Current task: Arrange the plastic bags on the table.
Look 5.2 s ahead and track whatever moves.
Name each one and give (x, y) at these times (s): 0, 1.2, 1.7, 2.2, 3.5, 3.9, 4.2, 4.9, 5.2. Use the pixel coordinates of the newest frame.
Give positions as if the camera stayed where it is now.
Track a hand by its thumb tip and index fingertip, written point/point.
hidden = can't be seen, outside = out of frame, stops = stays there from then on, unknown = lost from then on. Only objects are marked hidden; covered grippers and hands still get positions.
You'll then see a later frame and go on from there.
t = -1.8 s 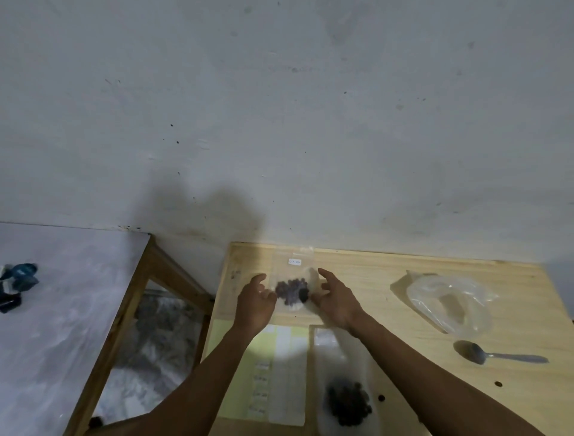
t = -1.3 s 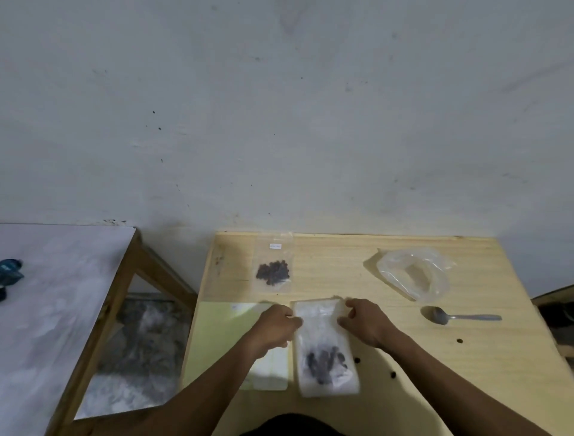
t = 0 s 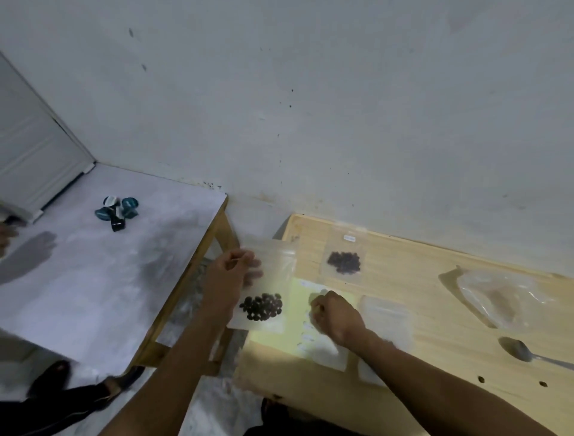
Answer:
clear zip pouch of coffee beans: (265, 286) (347, 271) (351, 265) (350, 267) (346, 243) stops
clear zip pouch of coffee beans: (386, 333) (386, 333) (386, 333) (386, 333) (386, 333) (389, 342) (390, 338) (278, 288) (262, 294)
left hand: (251, 253)/(254, 256) (331, 245)/(338, 236) (336, 238)/(337, 230) (346, 242)/(336, 232) (325, 260)/(323, 248) (370, 315)/(368, 317) (366, 310)/(367, 305) (262, 269)/(260, 259) (248, 275)/(245, 264)
right hand: (319, 312)/(320, 321) (354, 246)/(355, 245) (355, 238)/(378, 228) (361, 249)/(368, 237) (381, 276)/(389, 259) (409, 332)/(414, 328) (413, 315)/(420, 329) (323, 327)/(323, 339) (314, 325)/(313, 326)

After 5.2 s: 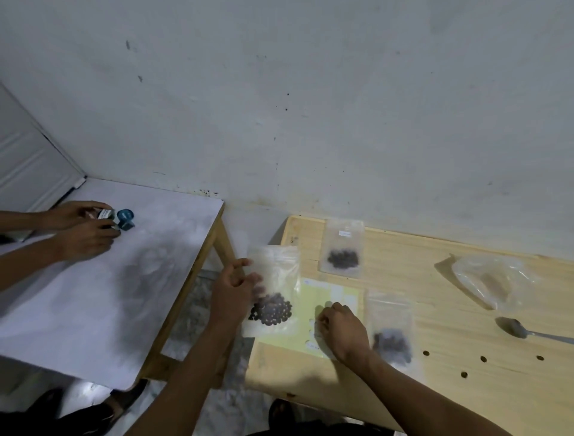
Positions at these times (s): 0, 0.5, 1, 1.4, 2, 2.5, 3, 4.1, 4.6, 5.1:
clear zip pouch of coffee beans: (273, 291) (290, 289) (317, 279) (319, 272) (329, 276) (339, 270) (347, 247) (346, 240) stops
clear zip pouch of coffee beans: (392, 333) (392, 333) (392, 333) (392, 333) (392, 333) (392, 333) (392, 333) (398, 332) (376, 320) (288, 296)
small white label sticker: hidden (331, 266) (320, 256) (317, 251) (326, 257) (337, 248) (348, 236) (345, 229) stops
left hand: (256, 274)/(253, 264) (275, 272)/(273, 261) (306, 259)/(303, 247) (302, 252)/(300, 240) (320, 248)/(307, 257) (328, 265)/(315, 254) (332, 268)/(326, 248) (374, 309)/(362, 304) (356, 299)/(359, 290) (272, 278)/(270, 271)
right hand: (323, 321)/(321, 322) (336, 271)/(331, 270) (326, 253)/(326, 256) (323, 247)/(346, 234) (334, 255)/(333, 262) (353, 290)/(358, 270) (354, 272)/(368, 256) (409, 321)/(412, 317) (395, 299)/(398, 308) (327, 333)/(322, 338)

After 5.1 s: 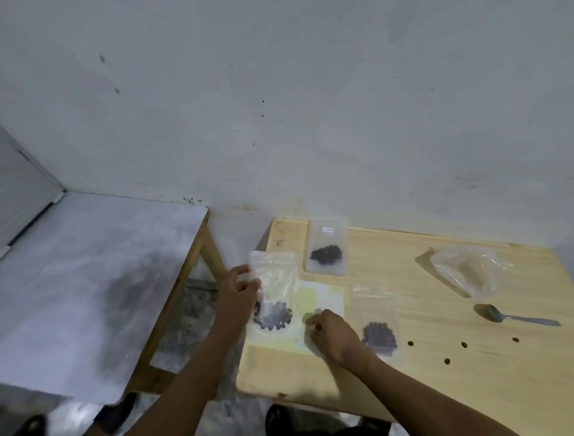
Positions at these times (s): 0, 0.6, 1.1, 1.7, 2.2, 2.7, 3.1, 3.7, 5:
clear zip pouch of coffee beans: (273, 296) (268, 302) (303, 291) (307, 289) (312, 292) (324, 288) (330, 262) (331, 235) (334, 224)
clear zip pouch of coffee beans: (377, 324) (377, 324) (377, 324) (377, 324) (377, 324) (377, 324) (377, 324) (377, 324) (323, 284)
small white label sticker: hidden (310, 303) (305, 269) (306, 268) (311, 272) (324, 266) (331, 245) (330, 223) (330, 228)
left hand: (257, 280)/(255, 274) (253, 284)/(247, 274) (292, 271)/(289, 257) (300, 266)/(298, 272) (306, 269)/(308, 278) (310, 295)/(303, 285) (318, 276)/(310, 263) (322, 252)/(314, 245) (306, 278)/(304, 264)
right hand: (314, 330)/(310, 336) (316, 300)/(317, 308) (311, 268)/(311, 271) (309, 268)/(318, 273) (314, 274)/(318, 275) (338, 302)/(343, 283) (344, 278)/(350, 263) (337, 257)/(342, 245) (359, 284)/(352, 291)

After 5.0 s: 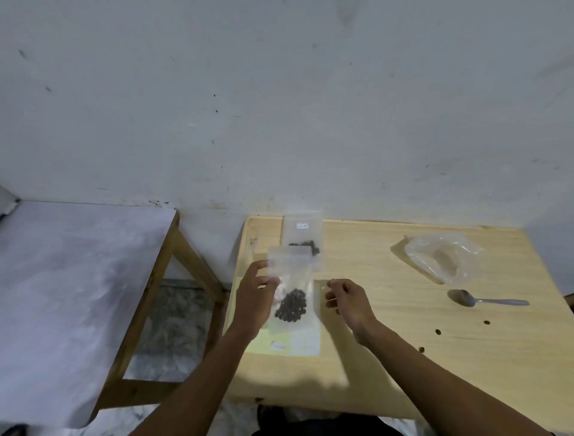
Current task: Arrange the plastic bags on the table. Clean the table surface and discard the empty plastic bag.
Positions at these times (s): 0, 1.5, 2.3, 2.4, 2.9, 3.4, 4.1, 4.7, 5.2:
clear zip pouch of coffee beans: (291, 289) (280, 280) (285, 274) (287, 274) (286, 271) (301, 270) (302, 243) (298, 243) (298, 243)
small white label sticker: (278, 345) (278, 255) (280, 255) (282, 256) (281, 250) (300, 246) (303, 223) stops
loose coffee bean: (438, 332) (438, 332) (438, 332) (438, 332) (438, 332) (438, 332) hidden hidden (428, 341)
left hand: (277, 280)/(274, 266) (266, 263)/(266, 254) (274, 252)/(269, 261) (277, 252)/(274, 263) (270, 247)/(275, 254) (288, 276)/(279, 256) (290, 242)/(285, 228) (371, 293)/(370, 269) (372, 309)/(368, 278)
right hand: (332, 282)/(326, 289) (285, 253)/(284, 252) (287, 254)/(290, 256) (288, 254)/(290, 257) (289, 270)/(288, 261) (312, 278)/(323, 253) (312, 252)/(319, 233) (429, 309)/(420, 296) (420, 351)/(419, 340)

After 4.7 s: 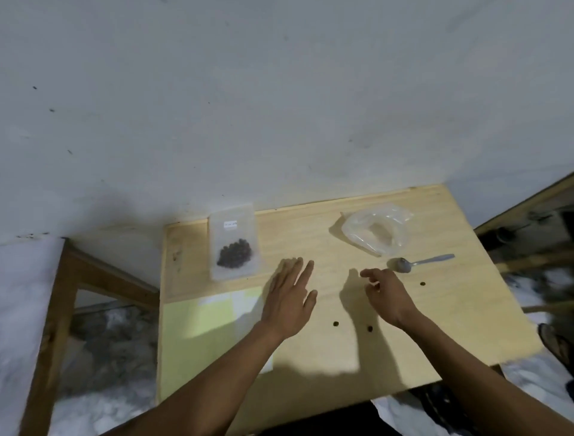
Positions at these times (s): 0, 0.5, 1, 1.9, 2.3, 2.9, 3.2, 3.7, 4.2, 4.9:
left hand: (314, 289)/(310, 261) (319, 301)/(310, 268) (319, 301)/(310, 271) (322, 300)/(313, 269) (357, 297)/(347, 263) (374, 312)/(373, 288) (424, 326)/(429, 300) (454, 340)/(455, 311) (438, 339)/(445, 311) (384, 315)/(376, 275)
right hand: (372, 289)/(362, 276) (369, 333)/(367, 321) (357, 324)/(351, 323) (417, 293)/(414, 287) (424, 282)/(420, 286) (439, 294)/(434, 295) (515, 332)/(511, 331) (560, 413)/(551, 408) (573, 365)/(564, 357) (406, 233)/(412, 213)

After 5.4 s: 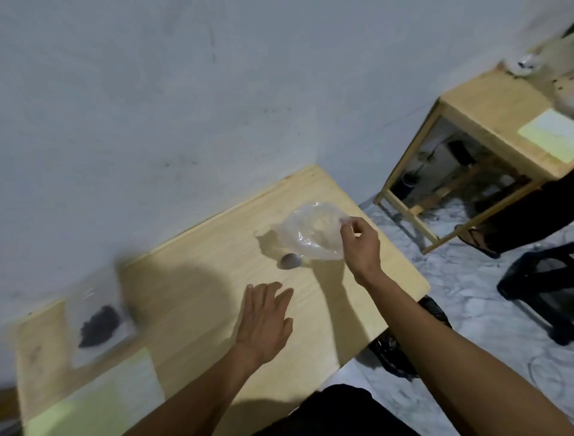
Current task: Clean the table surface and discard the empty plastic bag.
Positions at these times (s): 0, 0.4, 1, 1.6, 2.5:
crumpled empty plastic bag: (316, 231) (464, 267) (424, 324) hidden hidden
metal spoon: (305, 254) (305, 254) (305, 254) (313, 250) (291, 210)
left hand: (290, 323)/(287, 294) (340, 305)/(339, 278) (341, 304)/(342, 275) (301, 319)/(307, 293) (245, 283)/(218, 262)
right hand: (347, 221)/(340, 225) (497, 284)/(490, 286) (463, 330)/(473, 340) (337, 254)/(330, 242) (300, 210)/(294, 214)

